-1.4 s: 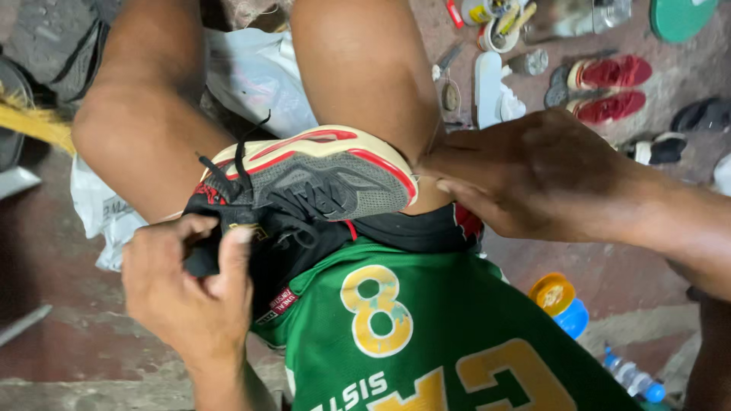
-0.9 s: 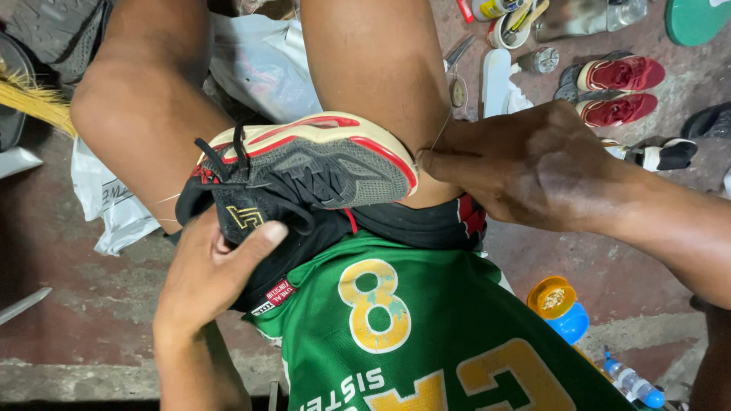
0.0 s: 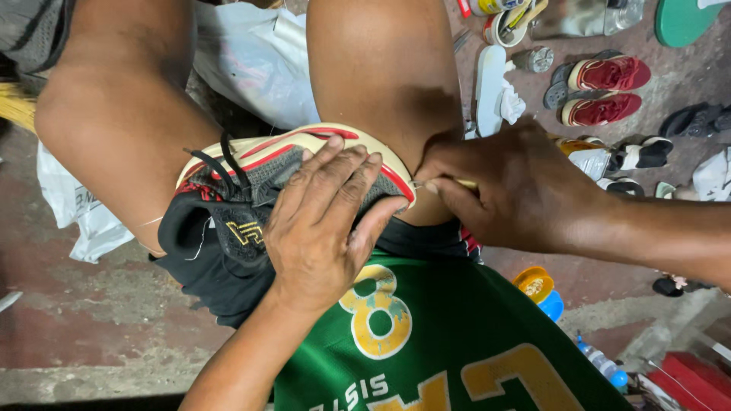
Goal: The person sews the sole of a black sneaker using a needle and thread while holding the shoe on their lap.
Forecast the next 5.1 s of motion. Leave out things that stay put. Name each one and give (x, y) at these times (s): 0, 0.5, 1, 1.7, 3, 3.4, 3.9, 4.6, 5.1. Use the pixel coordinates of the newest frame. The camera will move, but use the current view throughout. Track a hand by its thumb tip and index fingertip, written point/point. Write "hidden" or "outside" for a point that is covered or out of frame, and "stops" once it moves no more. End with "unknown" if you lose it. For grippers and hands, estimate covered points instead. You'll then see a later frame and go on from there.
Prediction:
black sneaker with cream and red sole: (286, 188) (271, 193) (276, 213) (297, 206) (295, 198) (302, 198) (307, 191) (300, 190) (306, 183)
brass-handled stitching awl: (463, 184) hidden hidden (492, 159) stops
white sewing thread: (151, 221) (151, 221) (151, 221) (265, 243) (227, 244) (222, 234) (246, 241) (269, 226) (231, 251)
left hand: (403, 203)/(373, 159) (393, 207)/(363, 161) (245, 272)/(232, 252) (217, 269)/(221, 267) (164, 276)/(160, 269) (210, 237)/(186, 234) (225, 270)/(217, 283) (241, 246)/(202, 230) (302, 294)/(306, 265)
right hand: (441, 187)/(439, 179) (425, 187)/(417, 170) (356, 281)/(376, 222) (308, 223)/(326, 215) (304, 222)/(322, 217) (305, 228)/(326, 220) (306, 221)/(327, 207) (303, 221)/(320, 206) (304, 217)/(311, 203)

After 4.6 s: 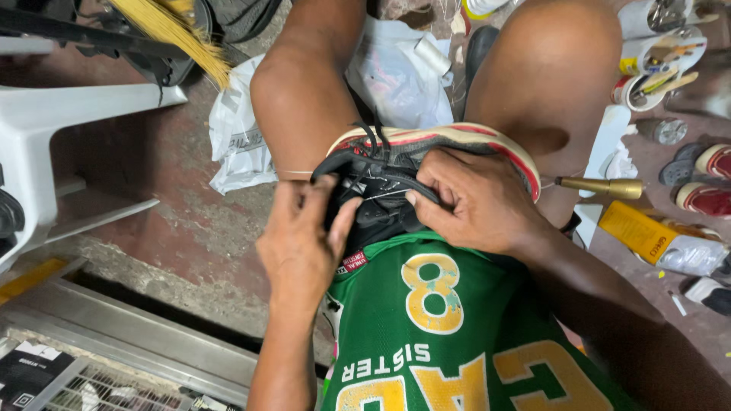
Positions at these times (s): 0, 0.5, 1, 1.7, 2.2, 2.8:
black sneaker with cream and red sole: (420, 174) (426, 170) (430, 169) (428, 166) (421, 167) (401, 191)
brass-handled stitching awl: (598, 186) (598, 186) (598, 186) (598, 186) (598, 186) (573, 201)
white sewing thread: (379, 196) (375, 197) (324, 209) (375, 206) (309, 175) (296, 176)
left hand: (353, 205)/(330, 183) (407, 251)/(421, 227) (365, 177)/(366, 161) (351, 214)/(345, 211) (384, 217)/(384, 206) (379, 229)/(389, 200)
right hand: (413, 199)/(433, 190) (416, 196)/(424, 187) (408, 209)/(424, 195) (406, 204)/(423, 190) (386, 228)/(387, 204) (539, 229)/(565, 176)

